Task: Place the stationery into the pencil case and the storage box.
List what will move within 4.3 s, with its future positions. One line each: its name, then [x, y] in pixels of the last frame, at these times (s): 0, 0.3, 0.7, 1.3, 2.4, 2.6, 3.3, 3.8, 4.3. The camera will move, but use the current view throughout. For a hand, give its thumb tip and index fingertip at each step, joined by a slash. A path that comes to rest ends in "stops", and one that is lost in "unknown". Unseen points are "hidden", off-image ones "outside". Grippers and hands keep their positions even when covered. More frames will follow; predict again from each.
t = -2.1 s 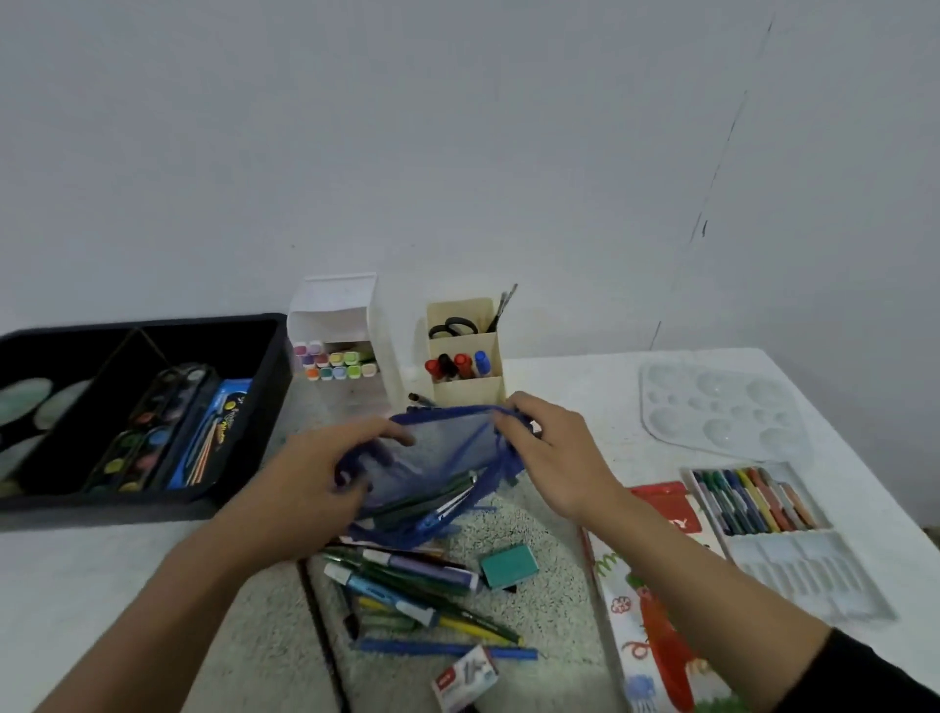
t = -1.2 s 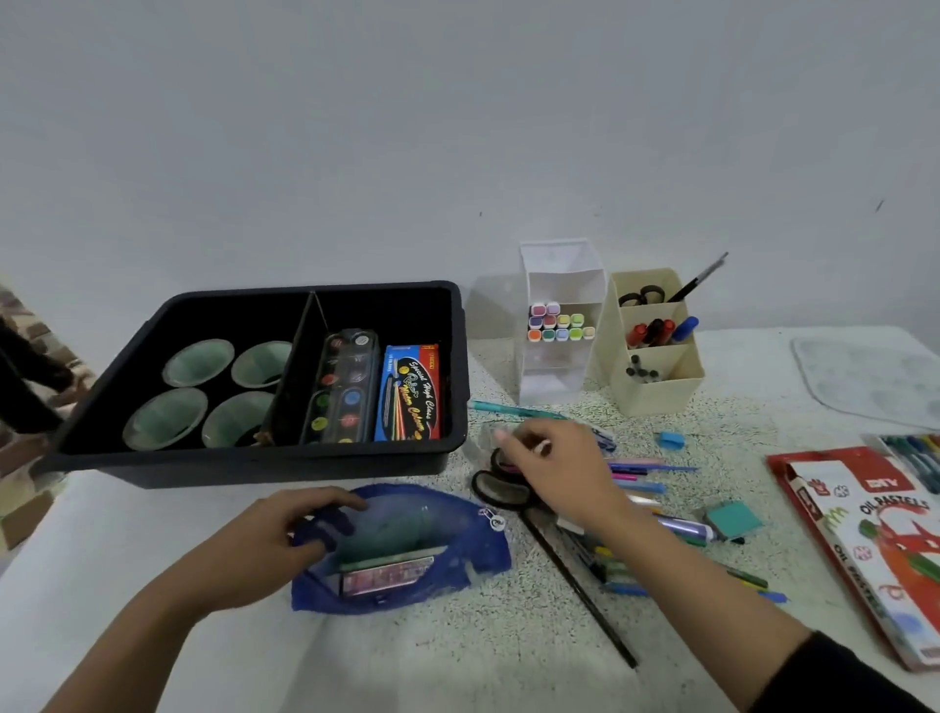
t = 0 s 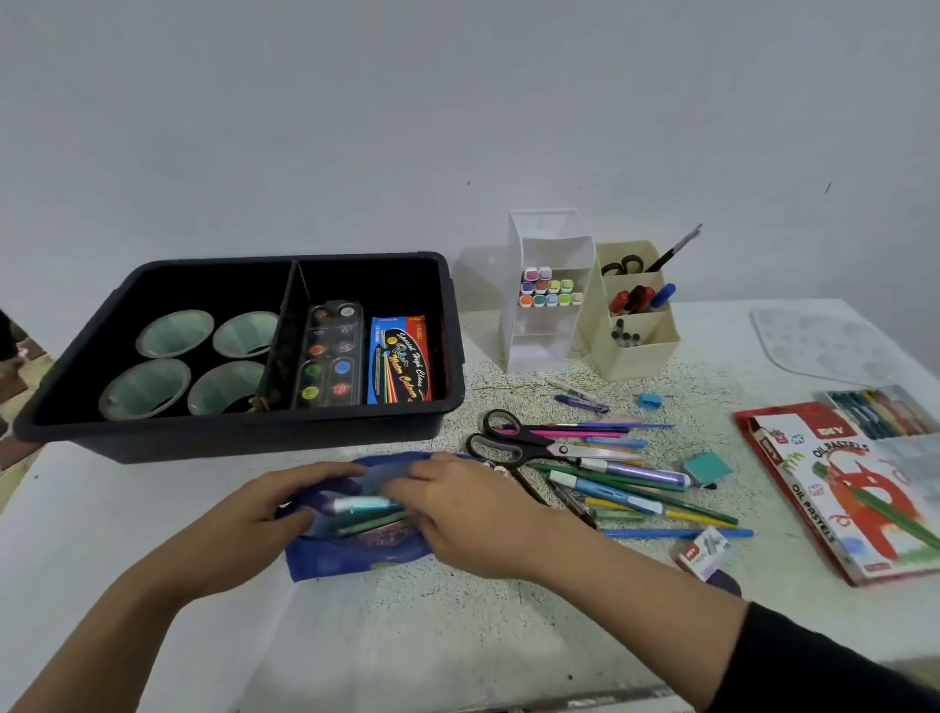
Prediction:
blue mesh pencil case: [367, 520] [378, 506] [386, 496] [368, 487] [336, 487] stops
large black scissors: [521, 445] [521, 445] [521, 445] [515, 450] [635, 356] [740, 270] [662, 191] [649, 216] [691, 159]
left hand: [306, 504]/[360, 468] [294, 483]/[348, 473] [306, 499]/[309, 482] [315, 458]/[306, 465] [593, 346]/[587, 345] [659, 306]/[648, 297] [659, 320]/[650, 290] [650, 329]/[648, 300] [654, 330]/[653, 301]
right hand: [415, 502]/[382, 484] [415, 495]/[431, 482] [444, 458]/[451, 452] [514, 421]/[519, 430] [619, 355]/[606, 363] [737, 250]/[716, 260] [671, 190]/[663, 190] [648, 198]/[646, 215] [728, 138]/[716, 158]

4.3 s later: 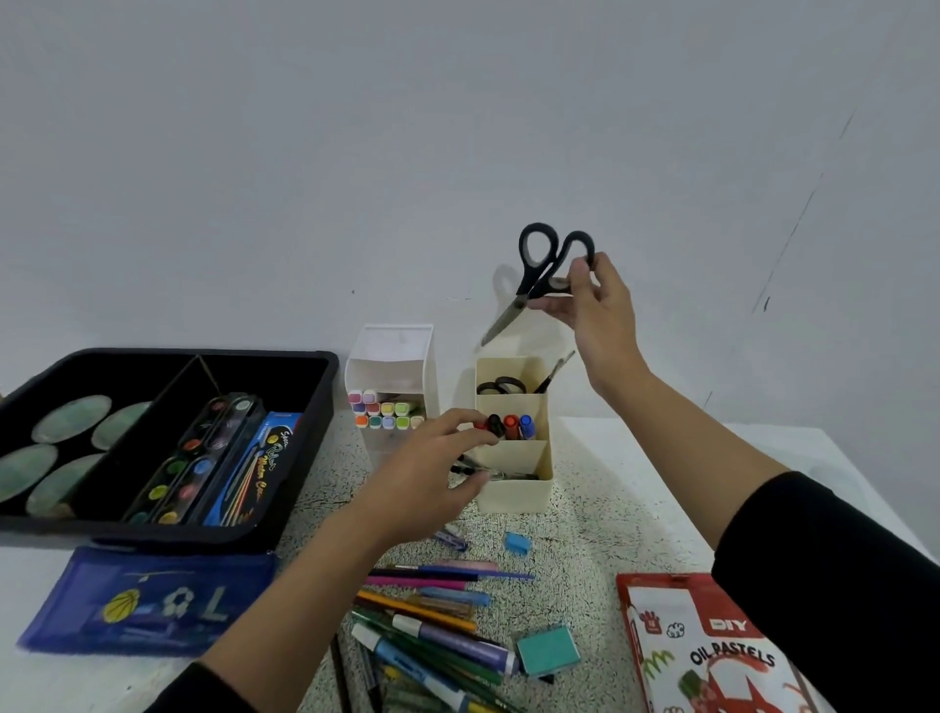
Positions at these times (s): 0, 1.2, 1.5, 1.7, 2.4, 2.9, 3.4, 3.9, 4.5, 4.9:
large black scissors: [535, 284] [485, 363] stops
small teal box: [548, 650] [548, 650] [539, 639] [541, 649] [523, 603] [523, 564] [405, 483] [405, 467] [407, 459] [409, 459]
small white and red box: outside outside outside outside outside [444, 621] [387, 483] [385, 466] [385, 457] [386, 457]
left hand: [491, 469]/[502, 432] [435, 515]/[450, 498] [397, 594]/[407, 582] [371, 600]/[384, 588] outside [462, 637]/[469, 611] [376, 503]/[383, 481] [378, 480]/[382, 468] [382, 470]/[359, 467] [378, 473]/[366, 484]
right hand: [578, 262]/[568, 283] [543, 479]/[543, 469] [517, 649]/[494, 611] [519, 684]/[503, 640] [515, 580]/[500, 571] [518, 541]/[510, 534] [414, 508]/[400, 484] [415, 502]/[405, 497] [420, 500]/[398, 486] [415, 514]/[400, 486]

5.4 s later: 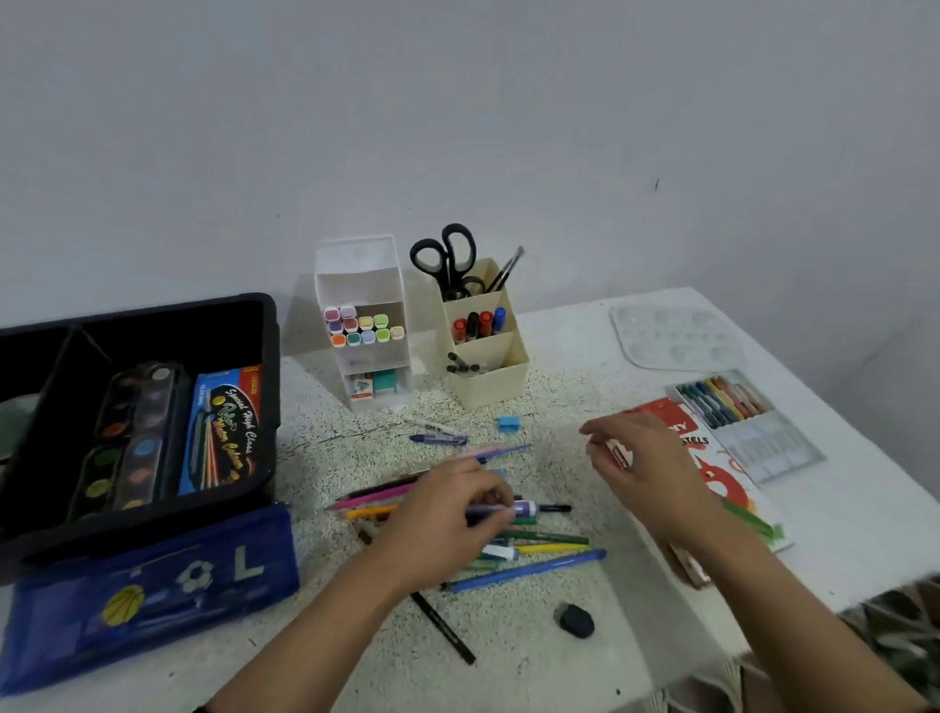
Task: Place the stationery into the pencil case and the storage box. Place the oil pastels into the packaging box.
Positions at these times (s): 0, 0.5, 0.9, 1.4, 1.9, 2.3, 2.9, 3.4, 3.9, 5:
oil pastels packaging box: [712, 482] [689, 495] [699, 497] [673, 470] [670, 462] stops
dark violet oil pastel: [438, 438] [438, 438] [438, 438] [438, 438] [438, 438] [425, 438] [441, 435] [647, 413] [745, 436] [752, 466]
white oil pastel: [433, 425] [433, 425] [433, 425] [433, 425] [433, 425] [441, 421] [454, 416] [686, 372] [759, 385] [747, 388]
left hand: [517, 504]/[512, 505] [611, 426]/[606, 415] [604, 417]/[603, 418] [564, 410]/[577, 406] [468, 475]/[458, 454] [438, 484]/[432, 473] [446, 440]/[436, 436] [658, 387]/[650, 385] [756, 404]/[745, 395] [774, 445]/[740, 429]
right hand: [589, 447]/[580, 433] [654, 493]/[657, 412] [655, 492]/[651, 403] [633, 438]/[634, 395] [570, 445]/[561, 435] [447, 432]/[431, 431] [480, 430]/[468, 427] [696, 379]/[689, 363] [766, 387]/[764, 383] [757, 391]/[745, 389]

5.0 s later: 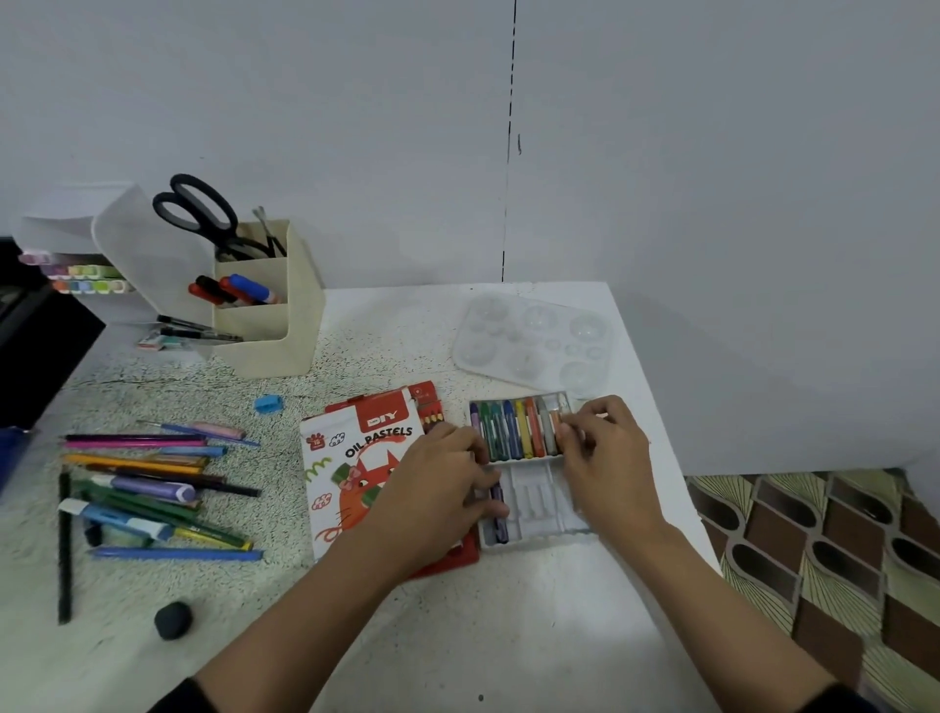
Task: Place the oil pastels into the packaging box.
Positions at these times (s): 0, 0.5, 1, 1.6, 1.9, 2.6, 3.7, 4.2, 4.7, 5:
purple marker with white cap: [144, 487] [144, 487] [144, 487] [143, 485] [177, 413] [225, 396] stops
blue marker with white cap: [116, 519] [116, 519] [116, 519] [101, 533] stops
ochre oil pastel: hidden hidden hidden hidden hidden [167, 467] [347, 452] [483, 509] stops
pink oil pastel: [219, 431] [219, 431] [219, 431] [219, 431] [219, 429] [220, 423] [428, 417] [516, 484] [510, 500] [509, 498]
left hand: [517, 497]/[510, 467] [310, 474]/[324, 465] [69, 547]/[118, 482] [68, 540]/[81, 512] [59, 522]/[88, 495] [157, 454]/[169, 449] [363, 444]/[351, 422] [511, 467]/[491, 454] [499, 490]/[490, 451] [497, 493]/[490, 471]
right hand: [567, 426]/[560, 420] [403, 449]/[396, 446] [138, 540]/[157, 521] [163, 485]/[173, 466] [192, 418]/[202, 414] [218, 434]/[219, 420] [418, 423]/[423, 398] [510, 486]/[503, 469] [510, 503]/[501, 501] [513, 500]/[511, 516]

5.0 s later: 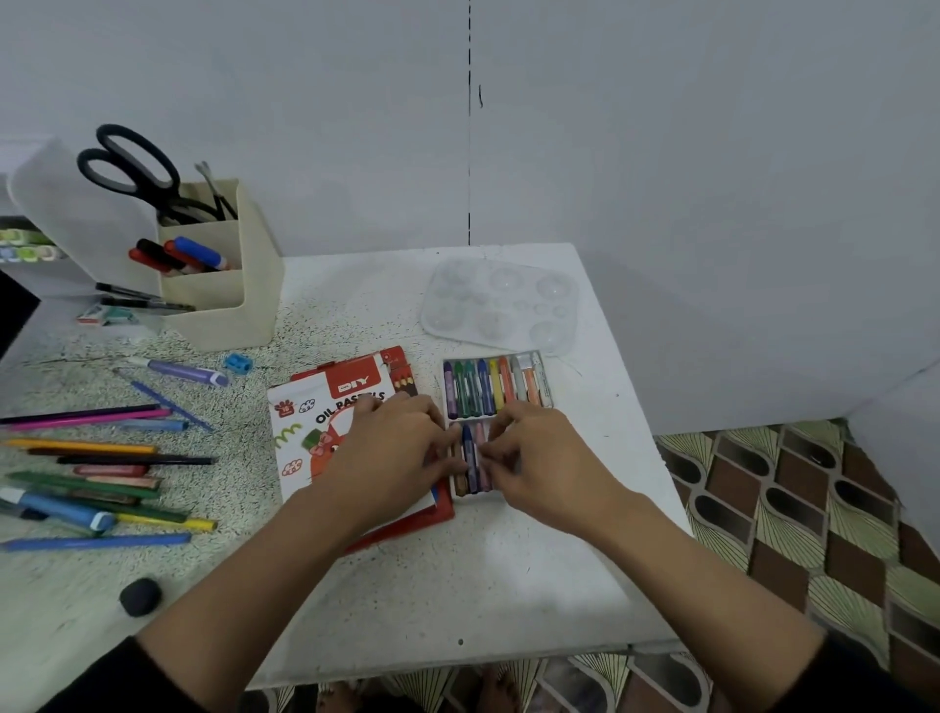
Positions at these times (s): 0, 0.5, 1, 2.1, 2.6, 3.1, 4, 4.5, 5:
red oil pastel: [112, 470] [112, 470] hidden [61, 436] [273, 380] [491, 455] [498, 468] [496, 457] [496, 457]
light blue oil pastel: [153, 425] [153, 425] [153, 425] [139, 396] [334, 385] [521, 434] [521, 459] stops
left hand: [471, 451]/[463, 431] [419, 424]/[419, 410] [86, 475]/[87, 465] [67, 427]/[62, 433] [277, 345]/[291, 349] [501, 416]/[494, 414] [509, 457]/[504, 436] [449, 434]/[457, 413] [97, 473]/[86, 473]
right hand: [487, 457]/[486, 472] [444, 422]/[444, 425] [159, 423]/[155, 415] [136, 381]/[128, 386] [334, 358]/[332, 337] [517, 415]/[515, 393] [514, 458]/[512, 440] [468, 418]/[466, 415] [200, 440]/[192, 437]

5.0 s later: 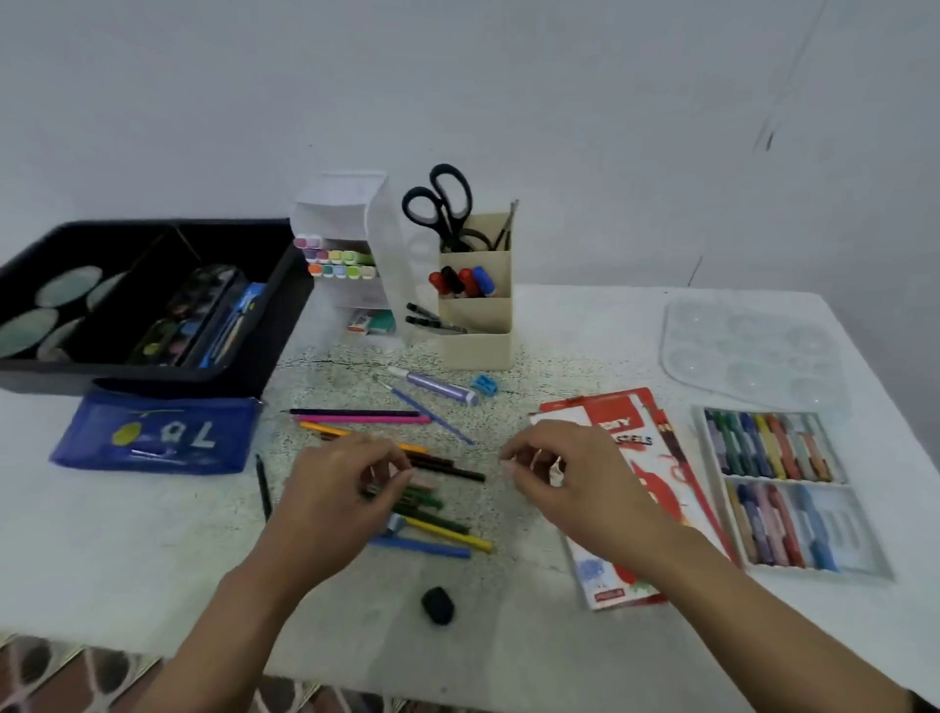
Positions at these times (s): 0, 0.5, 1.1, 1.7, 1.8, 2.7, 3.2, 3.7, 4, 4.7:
blue marker with white cap: [361, 506] [361, 506] [372, 506] [384, 442] [391, 419] [369, 484] stops
brown oil pastel: hidden hidden hidden [394, 462] [395, 451] [479, 400] [747, 501] [806, 537] [807, 532] [795, 528]
peach oil pastel: hidden hidden [396, 479] [423, 437] [428, 430] [537, 413] [832, 474] [836, 523] [844, 535] [832, 533]
left hand: [410, 479]/[408, 478] [354, 517]/[367, 491] [374, 514]/[381, 481] [381, 457]/[392, 436] [381, 442]/[390, 425] [469, 383]/[482, 370] [769, 467]/[764, 446] [848, 515]/[816, 484] [848, 547]/[825, 497] [842, 546]/[805, 493]
right hand: [508, 464]/[500, 459] [391, 487]/[391, 464] [398, 495]/[403, 477] [421, 450]/[416, 444] [424, 442]/[427, 439] [532, 404]/[535, 389] [835, 459]/[832, 438] [830, 516]/[829, 481] [833, 539]/[820, 495] [829, 547]/[806, 493]

